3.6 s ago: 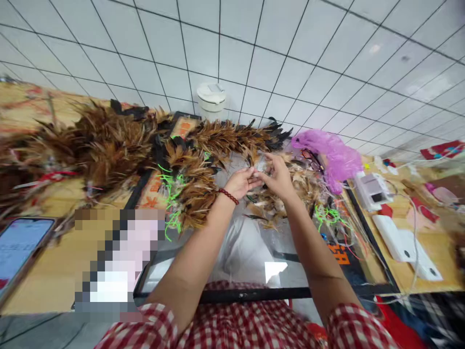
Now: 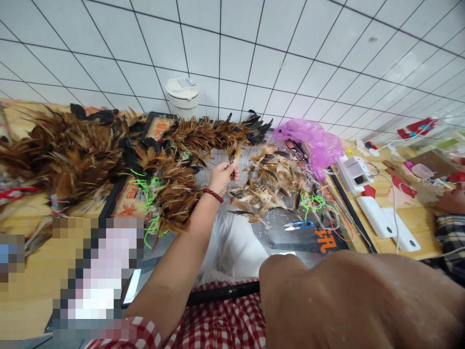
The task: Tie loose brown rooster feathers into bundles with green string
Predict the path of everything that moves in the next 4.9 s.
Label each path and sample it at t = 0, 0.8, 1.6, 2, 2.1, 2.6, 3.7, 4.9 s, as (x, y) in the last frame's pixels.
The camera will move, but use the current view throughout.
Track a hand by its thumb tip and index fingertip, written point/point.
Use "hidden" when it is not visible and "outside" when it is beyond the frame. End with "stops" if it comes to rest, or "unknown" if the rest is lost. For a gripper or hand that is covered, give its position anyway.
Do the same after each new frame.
brown feather bundle: (234, 156) (233, 154) (233, 153) (248, 165) (247, 164) (253, 160) (259, 171) (249, 173)
left hand: (240, 163)/(236, 169) (239, 161)/(237, 167) (236, 161)/(235, 166) (249, 167)/(246, 173) (250, 168)/(248, 173) (249, 169)/(246, 175) (255, 183)/(255, 188) (250, 162)/(249, 167)

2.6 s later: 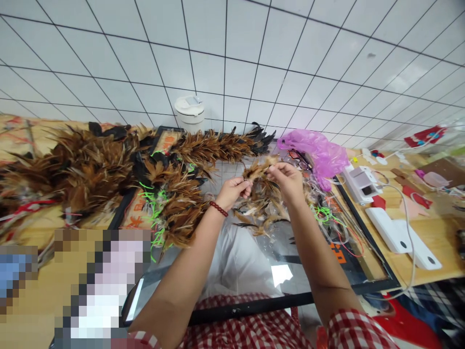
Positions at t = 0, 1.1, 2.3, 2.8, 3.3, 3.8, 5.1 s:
brown feather bundle: (257, 172) (263, 183) (253, 185) (253, 189) (253, 186) (233, 182) (263, 179)
green string: hidden hidden hidden hidden hidden (325, 207) (266, 189)
left hand: (254, 181)/(250, 187) (259, 195)/(260, 200) (255, 175)/(253, 179) (259, 180)/(259, 179) (257, 173)/(257, 178) (230, 164)/(232, 169) (269, 177)/(265, 186)
right hand: (270, 169)/(272, 170) (253, 189)/(258, 191) (255, 180)/(253, 186) (253, 184)/(254, 190) (250, 182)/(250, 191) (326, 200)/(322, 200) (267, 185)/(260, 174)

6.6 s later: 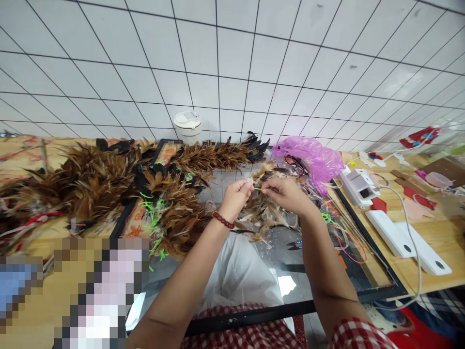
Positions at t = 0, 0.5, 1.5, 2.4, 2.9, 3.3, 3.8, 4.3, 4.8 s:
brown feather bundle: (255, 185) (267, 201) (259, 186) (260, 185) (249, 182) (247, 185) (259, 192) (259, 196) (259, 192)
green string: (258, 189) (267, 201) (260, 183) (250, 180) (245, 178) (245, 181) (258, 186) stops
left hand: (253, 182)/(252, 191) (275, 207)/(269, 215) (266, 187)/(261, 194) (266, 193)/(262, 202) unknown
right hand: (265, 191)/(263, 195) (263, 195)/(262, 199) (260, 179)/(259, 180) (262, 182)/(260, 183) (251, 186)/(253, 187) (252, 187)/(255, 187) (266, 188)/(266, 189) (260, 194)/(260, 188) (261, 186)/(261, 188)

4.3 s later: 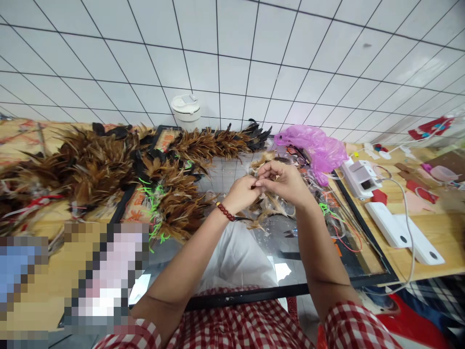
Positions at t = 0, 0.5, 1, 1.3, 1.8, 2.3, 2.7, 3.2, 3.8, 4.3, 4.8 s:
brown feather bundle: (259, 184) (258, 180) (255, 175) (251, 175) (251, 171) (248, 172) (252, 174) (255, 176) (256, 172) (256, 159) (254, 161)
green string: (257, 173) (257, 173) (257, 171) (251, 172) (248, 168) (242, 168) (248, 170) (253, 170) (253, 170) (253, 167) (253, 166)
left hand: (266, 189)/(260, 196) (265, 179)/(263, 186) (257, 171)/(256, 173) (248, 172)/(253, 170) (250, 167)/(254, 166) (245, 164)/(248, 160) (252, 168)/(255, 165) (252, 168)/(255, 168) (253, 172)/(255, 171) (249, 172)/(249, 172) (247, 167)/(245, 171)
right hand: (260, 181)/(260, 175) (261, 173)/(261, 176) (258, 176)/(259, 176) (255, 176)/(254, 180) (253, 175)/(251, 178) (251, 175)/(246, 173) (255, 171)/(252, 171) (263, 171)/(261, 167) (260, 170)/(261, 169) (267, 169)/(267, 162) (271, 165)/(269, 169)

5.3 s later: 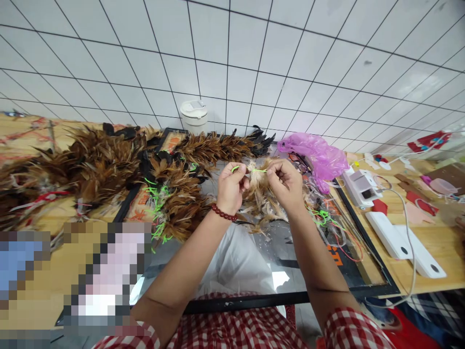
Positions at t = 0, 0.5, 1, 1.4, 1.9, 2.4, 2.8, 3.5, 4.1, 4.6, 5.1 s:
brown feather bundle: (255, 175) (253, 176) (257, 172) (265, 181) (202, 157) (178, 169) hidden hidden hidden hidden hidden
green string: (256, 171) (254, 171) (255, 175) (264, 188) (195, 174) hidden hidden hidden hidden hidden hidden
left hand: (249, 163)/(242, 169) (248, 160)/(241, 168) (249, 161)/(243, 170) (266, 180)/(263, 185) (294, 209)/(301, 218) (294, 210)/(300, 216) (266, 182)/(269, 186) (249, 196)/(250, 195) (246, 199)/(248, 199) (254, 205)/(252, 205) (255, 205)/(256, 202)
right hand: (269, 171)/(269, 177) (266, 175)/(267, 180) (270, 179)/(267, 176) (263, 170)/(263, 177) (207, 162)/(211, 157) (186, 169)/(185, 163) (276, 188)/(274, 187) (271, 199)/(270, 201) (269, 204)/(268, 202) (263, 210)/(260, 205) (272, 203)/(268, 201)

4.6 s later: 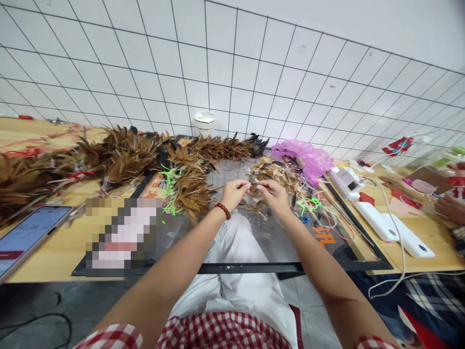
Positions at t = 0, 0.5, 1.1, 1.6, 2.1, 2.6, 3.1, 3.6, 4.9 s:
dark slender feather: (252, 184) (251, 182) (243, 179) (232, 180) (231, 173) (226, 174) (246, 178) (250, 186) (240, 171)
left hand: (252, 185)/(250, 187) (252, 184)/(253, 183) (256, 184)/(253, 188) (239, 175)/(235, 176) (244, 174)/(242, 179) (235, 173)/(234, 175) (245, 181)/(245, 179) (256, 191)/(253, 192) (245, 180)/(242, 179)
right hand: (259, 187)/(257, 185) (266, 180)/(264, 183) (255, 188)/(255, 191) (259, 187)/(260, 191) (256, 188)/(257, 192) (245, 195)/(249, 196) (259, 188)/(254, 189) (259, 185)/(254, 183) (257, 188)/(254, 187)

